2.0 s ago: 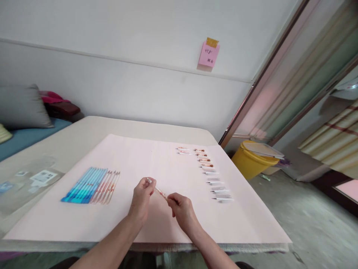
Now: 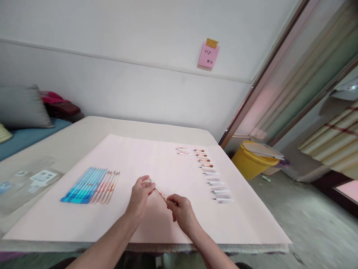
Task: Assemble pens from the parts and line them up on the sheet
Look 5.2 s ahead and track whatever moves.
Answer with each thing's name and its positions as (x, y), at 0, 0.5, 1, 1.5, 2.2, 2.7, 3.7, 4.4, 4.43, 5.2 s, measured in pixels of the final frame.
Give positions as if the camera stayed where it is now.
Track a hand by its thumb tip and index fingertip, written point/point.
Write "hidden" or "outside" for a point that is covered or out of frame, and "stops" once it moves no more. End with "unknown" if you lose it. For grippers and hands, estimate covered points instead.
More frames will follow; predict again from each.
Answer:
white pen with orange pattern: (159, 192) (159, 191) (161, 195) (160, 195) (160, 195) (149, 195) (121, 184) (118, 187) stops
left hand: (155, 181)/(151, 176) (156, 182)/(151, 176) (157, 182)/(153, 173) (157, 180)/(155, 172) (158, 182)/(157, 174) (152, 184)/(151, 177) (134, 187)/(139, 184) (150, 199)/(155, 193) (150, 201)/(156, 194) (150, 201)/(159, 191)
right hand: (168, 201)/(167, 208) (169, 202)/(167, 208) (167, 203)/(165, 206) (165, 202)/(163, 206) (163, 201)/(162, 209) (165, 200)/(163, 204) (167, 199)/(165, 202) (171, 190)/(169, 193) (172, 189)/(170, 191) (187, 154)/(189, 152)

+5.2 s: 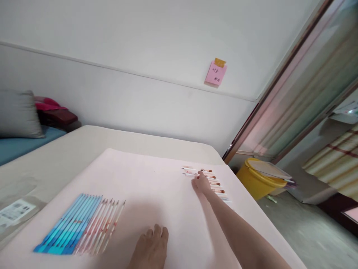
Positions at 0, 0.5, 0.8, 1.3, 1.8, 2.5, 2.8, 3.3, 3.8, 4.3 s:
white pen section with refill: (190, 174) (189, 175) (185, 179) (175, 232) (173, 235) (174, 231) (164, 243) (167, 245) stops
left hand: (156, 251)/(167, 230) (156, 250)/(167, 230) (159, 252)/(168, 231) (162, 247)/(169, 235) (160, 253)/(157, 246) (154, 233)/(153, 234) (143, 226)/(140, 228) (152, 226)/(150, 228) (168, 240)/(166, 244) (168, 240)/(166, 244)
right hand: (195, 177)/(197, 174) (195, 180)/(195, 176) (191, 182)/(189, 183) (184, 236)/(181, 234) (188, 252)/(183, 250) (187, 240)/(184, 240) (181, 252)/(178, 256) (181, 253)/(179, 257) (178, 255)/(179, 267) (177, 257)/(177, 266)

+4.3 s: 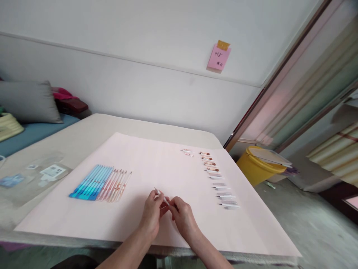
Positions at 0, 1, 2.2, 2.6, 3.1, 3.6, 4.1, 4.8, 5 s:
white pen section with refill: (162, 197) (163, 191) (151, 183) (154, 186) (159, 189) stops
pink patterned pen barrel: hidden (189, 153) (168, 194) (170, 197) (170, 199) (171, 203) stops
left hand: (164, 192)/(163, 196) (161, 187)/(158, 187) (150, 179)/(147, 180) (152, 180)/(149, 183) (160, 185)/(160, 187) (160, 185)/(160, 188) (160, 185)/(161, 186) (160, 184)/(159, 182) (159, 185)/(158, 179)
right hand: (171, 205)/(171, 210) (192, 167)/(190, 164) (178, 200)/(174, 201) (177, 201)/(174, 202) (178, 205)/(174, 207) (176, 205)/(174, 207) (172, 207)/(172, 211) stops

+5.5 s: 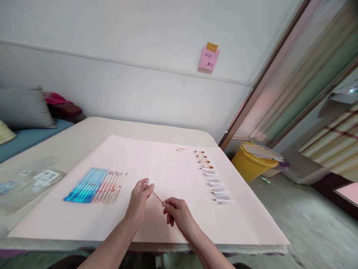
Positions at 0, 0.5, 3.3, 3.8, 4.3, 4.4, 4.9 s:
white pen section with refill: (152, 189) (152, 187) (122, 180) (124, 181) stops
pink patterned pen barrel: (161, 200) (161, 200) (116, 194) (119, 195) stops
left hand: (153, 184)/(149, 178) (152, 184)/(148, 177) (140, 184)/(145, 183) (140, 187)/(146, 186) (162, 194)/(167, 196) (164, 194)/(168, 198) (165, 190)/(170, 191)
right hand: (164, 203)/(163, 208) (163, 203)/(163, 208) (133, 200)/(126, 197) (119, 197)/(115, 196) unknown

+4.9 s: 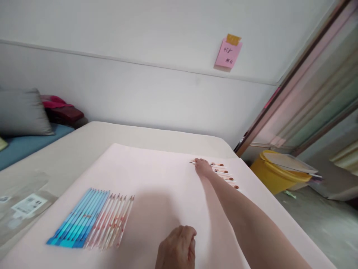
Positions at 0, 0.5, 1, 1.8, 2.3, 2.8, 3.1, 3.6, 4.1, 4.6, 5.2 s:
white pen section with refill: (194, 162) (190, 186) (185, 244) (194, 245) (191, 244) (185, 250) (185, 250) (179, 247) (177, 250) (162, 234) (168, 238)
orange patterned pen barrel: hidden hidden (186, 240) (192, 243) (192, 243) (192, 243) (192, 243) (192, 243) (192, 243) (188, 238) (187, 250)
left hand: (188, 237)/(196, 240) (190, 241)/(197, 245) (178, 254)/(176, 242) (176, 246)/(176, 248) (167, 238)/(164, 241) (166, 232)/(164, 236) (168, 232)/(165, 236) (175, 239)/(172, 240) (180, 244)/(176, 243) (163, 228)/(160, 230) (174, 236)/(171, 236)
right hand: (198, 164)/(195, 162) (196, 187)/(192, 186) (201, 259)/(193, 247) (209, 251)/(202, 251) (209, 249)/(204, 249) (203, 258)/(200, 261) (203, 259)/(201, 264) (200, 260)/outside (202, 258)/(199, 260) (201, 247)/(197, 245) (196, 255)/(194, 259)

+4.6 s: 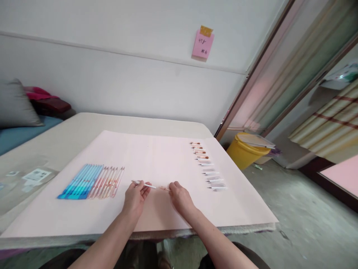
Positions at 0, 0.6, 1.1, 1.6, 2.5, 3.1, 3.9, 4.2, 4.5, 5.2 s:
white pen section with refill: (144, 185) (149, 186) (149, 184) (149, 184) (149, 184) (149, 184) (149, 185) (150, 185) (152, 184) (149, 182)
left hand: (145, 181)/(143, 182) (153, 184)/(151, 185) (154, 182)/(152, 183) (153, 181)/(152, 183) (153, 181)/(152, 183) (153, 182)/(153, 183) (155, 183)/(154, 184) (155, 183)/(154, 185) (156, 183)/(156, 185) (153, 180)/(154, 183)
right hand: (172, 192)/(170, 192) (168, 194)/(166, 196) (168, 195)/(167, 197) (167, 195)/(166, 196) (168, 191)/(166, 196) (168, 196)/(165, 194) (167, 194)/(165, 196) (167, 195)/(167, 200) (165, 198)/(165, 203) (162, 196)/(163, 202)

